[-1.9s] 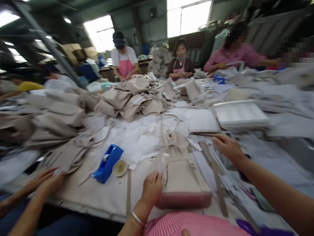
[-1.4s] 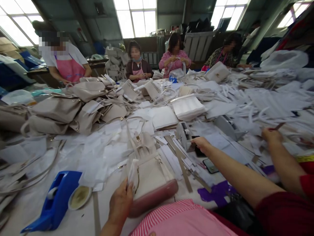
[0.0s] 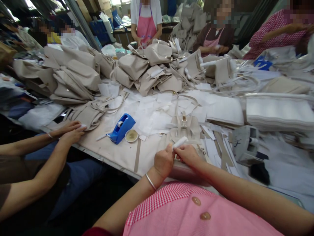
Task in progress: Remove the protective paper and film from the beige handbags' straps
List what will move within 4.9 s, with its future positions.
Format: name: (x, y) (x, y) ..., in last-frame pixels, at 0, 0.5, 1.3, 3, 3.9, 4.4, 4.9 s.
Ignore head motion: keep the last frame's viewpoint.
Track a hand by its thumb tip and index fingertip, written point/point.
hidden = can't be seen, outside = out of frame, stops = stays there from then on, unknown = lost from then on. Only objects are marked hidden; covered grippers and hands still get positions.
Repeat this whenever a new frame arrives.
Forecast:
beige handbag with straps: (189, 161) (186, 163) (186, 158) (182, 150) (176, 142) (183, 148) (185, 156)
white protective paper wrap: (180, 142) (178, 141) (171, 144) (161, 141) stops
white protective paper wrap: hidden hidden hidden hidden (198, 110) (207, 133) (205, 136)
left hand: (173, 151)/(171, 146) (171, 149)/(172, 151) (171, 144)/(172, 150) (210, 145)/(206, 153) (195, 134)/(201, 145) (204, 138)/(206, 138) (204, 137)/(195, 125)
right hand: (175, 149)/(176, 156) (176, 151)/(175, 154) (173, 148)/(173, 152) (203, 139)/(200, 146) (200, 112)/(202, 112) (210, 141)/(204, 135) (208, 141)/(201, 138)

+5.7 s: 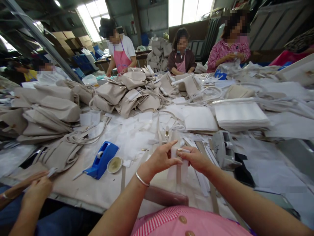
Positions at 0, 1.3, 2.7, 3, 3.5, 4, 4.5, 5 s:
beige handbag with straps: (164, 178) (159, 180) (160, 176) stops
white protective paper wrap: (178, 155) (180, 159) (186, 162) (186, 161) (185, 163) (186, 167) (187, 164) (184, 159)
left hand: (182, 160)/(177, 141) (184, 158)/(185, 165) (186, 164)/(186, 170) (186, 164)/(186, 170) (185, 167)/(184, 169) (184, 170)/(184, 168) (185, 168)/(184, 170) (184, 162)/(186, 167)
right hand: (179, 154)/(179, 158) (184, 160)/(181, 162) (233, 151)/(233, 156) (240, 163)/(237, 165) (204, 167)/(205, 172) (187, 166)/(191, 174) (189, 168)/(189, 164) (184, 161)/(187, 168)

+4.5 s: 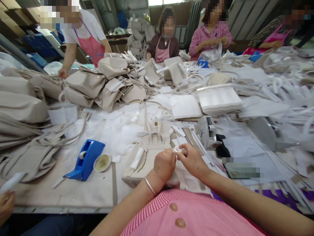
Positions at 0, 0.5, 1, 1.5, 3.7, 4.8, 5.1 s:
left hand: (174, 154)/(174, 156) (173, 149)/(175, 153) (174, 149)/(179, 149) (178, 160)/(178, 167) (174, 161)/(173, 169) (175, 162)/(175, 164) (174, 162)/(174, 163)
right hand: (178, 153)/(178, 150) (174, 148)/(176, 154) (176, 149)/(177, 154) (179, 148)/(183, 155) (212, 150)/(216, 153) (179, 160)/(181, 169) (178, 162)/(178, 166)

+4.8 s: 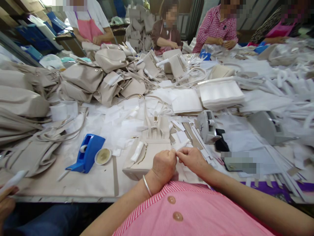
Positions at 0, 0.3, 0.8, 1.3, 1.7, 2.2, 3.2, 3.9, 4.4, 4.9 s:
beige handbag with straps: (150, 159) (149, 159) (150, 159) (149, 162) (153, 162) (152, 152) hidden hidden hidden (137, 180)
white protective paper wrap: (179, 147) (178, 147) (174, 144) (171, 147) (167, 154) stops
left hand: (174, 155)/(174, 157) (173, 155)/(173, 156) (173, 155)/(175, 155) (168, 148)/(172, 156) (149, 139)/(150, 140) (150, 115)/(150, 117) unknown
right hand: (177, 153)/(179, 161) (177, 155)/(176, 159) (173, 152)/(176, 154) (171, 155)/(173, 161) (176, 133)/(176, 136) (152, 119)/(151, 119) unknown

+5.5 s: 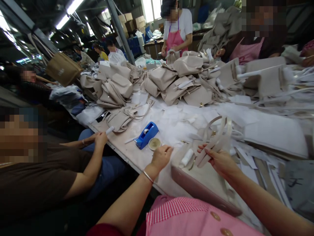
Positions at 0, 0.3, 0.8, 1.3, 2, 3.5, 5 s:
beige handbag with straps: (204, 177) (206, 175) (205, 171) (204, 166) (204, 168) (207, 175) (208, 176)
thin translucent white sheet: hidden hidden hidden hidden (160, 126) (152, 196) (176, 143)
left hand: (172, 149)/(173, 151) (161, 149)/(155, 144) (163, 139)/(162, 145) (176, 129)/(174, 127) (166, 130)/(163, 126) (156, 181)/(155, 186) (182, 142)/(180, 145)
right hand: (204, 148)/(203, 145) (204, 150)/(204, 149) (213, 148)/(211, 147) (215, 146)/(213, 146) (210, 146)/(209, 146) (205, 149)/(203, 147) (197, 148)/(194, 147)

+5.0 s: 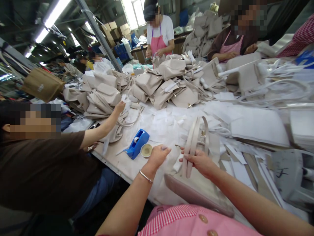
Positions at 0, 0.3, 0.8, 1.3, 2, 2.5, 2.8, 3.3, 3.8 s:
beige handbag with straps: (197, 184) (200, 186) (199, 186) (197, 189) (209, 193) (209, 187) (208, 188) (214, 186) (212, 185)
thin translucent white sheet: (164, 151) (171, 152) (159, 177) (146, 215) (180, 166) (177, 159) (181, 157) stops
left hand: (171, 148)/(169, 152) (175, 152)/(175, 157) (161, 178)/(161, 186) (154, 207)/(153, 190) (190, 157)/(188, 157) (189, 157)/(184, 149) (193, 155)/(192, 155) (193, 159)/(189, 160) (193, 155)/(189, 158)
right hand: (184, 155)/(182, 153) (190, 154)/(189, 152) (196, 151)/(194, 149) (195, 151)/(193, 150) (198, 160)/(193, 160) (200, 154)/(195, 155) (201, 154)/(196, 154) (218, 135)/(212, 134) (213, 138)/(208, 137)

